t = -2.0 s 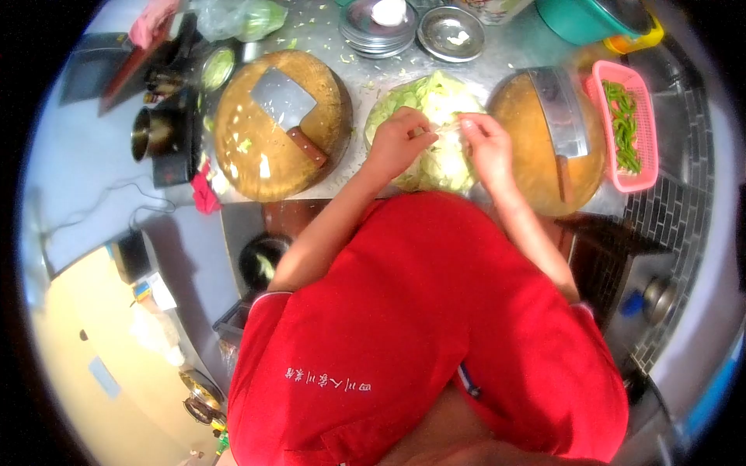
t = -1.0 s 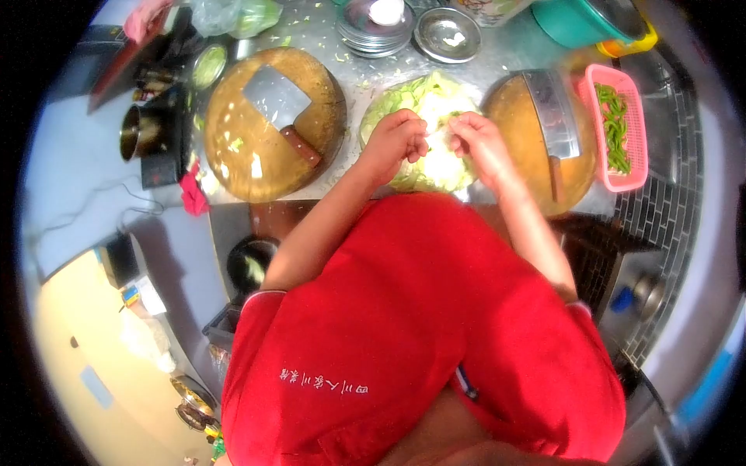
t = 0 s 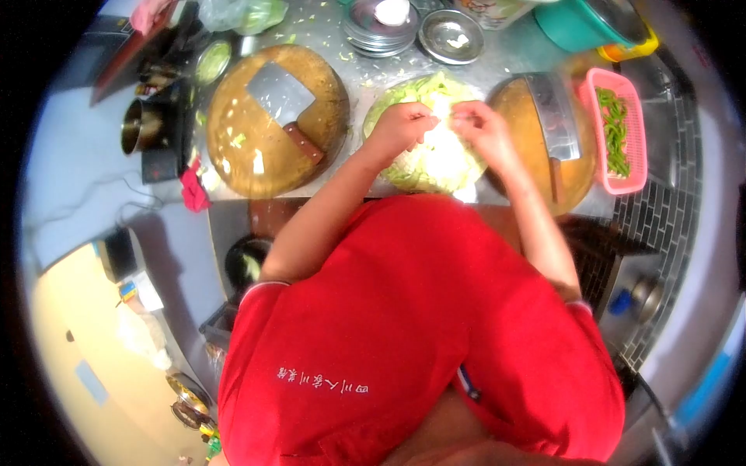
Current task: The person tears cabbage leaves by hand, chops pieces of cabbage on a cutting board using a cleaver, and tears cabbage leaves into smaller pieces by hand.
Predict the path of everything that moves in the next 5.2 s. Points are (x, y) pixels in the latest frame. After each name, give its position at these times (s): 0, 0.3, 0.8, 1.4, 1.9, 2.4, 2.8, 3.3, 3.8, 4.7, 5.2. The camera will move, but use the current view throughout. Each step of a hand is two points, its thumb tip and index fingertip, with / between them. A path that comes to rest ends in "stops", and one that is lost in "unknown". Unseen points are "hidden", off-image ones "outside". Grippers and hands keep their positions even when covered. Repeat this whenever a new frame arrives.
clear plastic bag of cabbage: (428, 133) (427, 133) (431, 136) (428, 135) (402, 133) (370, 139) (387, 136) (391, 137) (387, 142) (385, 142) (393, 139)
left hand: (436, 123)/(434, 125) (430, 116)/(430, 114) (418, 128)/(420, 115) (363, 141)/(365, 150) (417, 139)/(419, 125) (426, 162)/(427, 141) (425, 137)/(434, 123) (428, 138)/(429, 137) (419, 137)/(416, 130) (415, 133)/(409, 106) (412, 128)/(416, 126)
right hand: (452, 125)/(452, 113) (444, 135)/(447, 129) (474, 138)/(475, 130) (497, 117)/(499, 113) (456, 120)/(456, 115) (413, 149)/(410, 148) (424, 128)/(429, 122) (434, 120)/(434, 122) (432, 112)/(433, 106) (422, 113)/(425, 115) (419, 121)/(423, 127)

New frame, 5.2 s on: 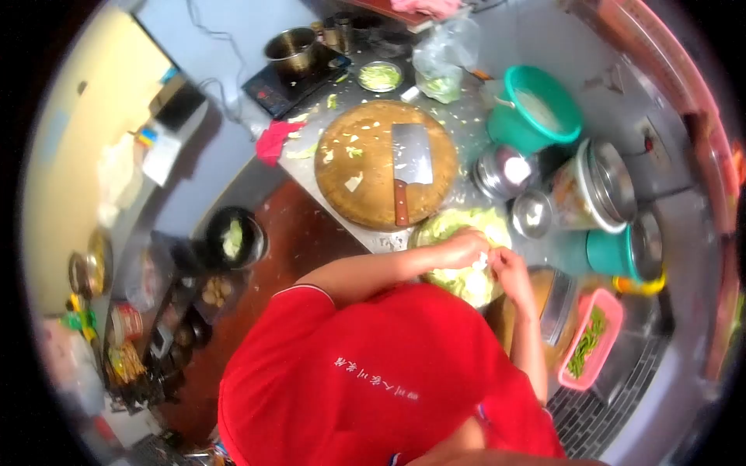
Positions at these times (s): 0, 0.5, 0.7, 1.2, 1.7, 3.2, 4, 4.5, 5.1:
left hand: (480, 257)/(483, 258) (480, 266)/(483, 264) (472, 260)/(475, 259) (491, 245)/(488, 246) (479, 259)/(480, 257) (480, 262)/(490, 259) (469, 267)/(469, 263) stops
right hand: (490, 256)/(488, 261) (505, 257)/(505, 255) (503, 258)/(505, 259) (493, 266)/(497, 266) (491, 247)/(492, 240) (485, 264)/(483, 266) stops

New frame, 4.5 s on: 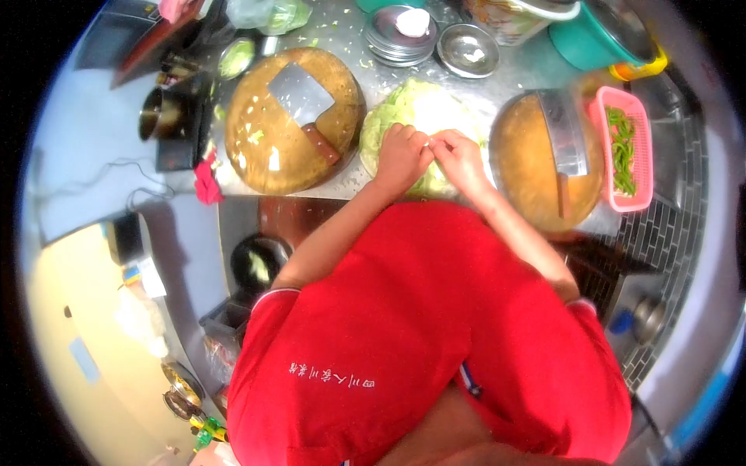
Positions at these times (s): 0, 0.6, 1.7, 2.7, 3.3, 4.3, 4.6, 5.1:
left hand: (429, 151)/(421, 146) (426, 149)/(423, 148) (425, 146)/(426, 139) (421, 146)/(423, 132) (404, 149)/(403, 139) (424, 152)/(433, 143) (417, 142)/(425, 124) (408, 132)/(405, 126)
right hand: (436, 144)/(433, 143) (437, 144)/(438, 146) (438, 143)/(440, 145) (448, 154)/(449, 139) (433, 145)/(429, 130) (438, 127)/(437, 115) (451, 116)/(452, 106) (427, 104)/(425, 106)

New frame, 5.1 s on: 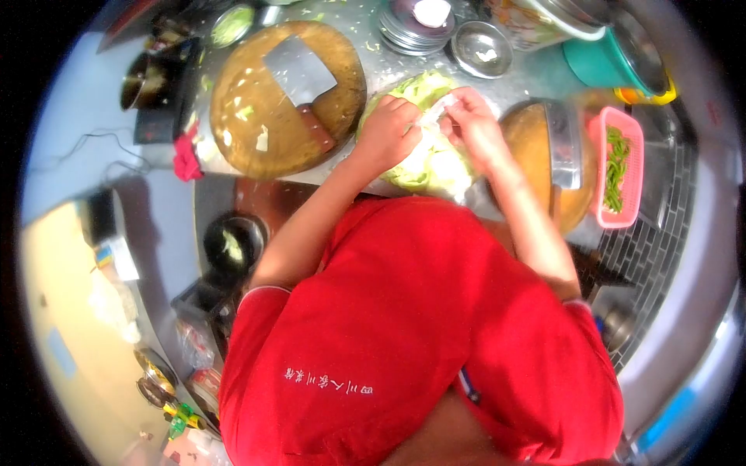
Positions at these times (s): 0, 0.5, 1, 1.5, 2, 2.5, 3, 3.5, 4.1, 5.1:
left hand: (418, 128)/(416, 121) (405, 117)/(401, 113) (409, 105)/(398, 103) (452, 143)/(455, 127) (448, 145)/(450, 126) (425, 132)/(425, 120) (407, 133)/(402, 123) (439, 138)/(440, 126) (425, 150)/(427, 124) (434, 145)/(440, 137)
right hand: (444, 103)/(440, 104) (478, 136)/(471, 128) (470, 126)/(476, 119) (465, 135)/(458, 119) (451, 150)/(451, 140) (465, 123)/(457, 130) (491, 138)/(491, 147) (449, 141)/(446, 128) (463, 142)/(457, 121) (439, 129)/(442, 122)

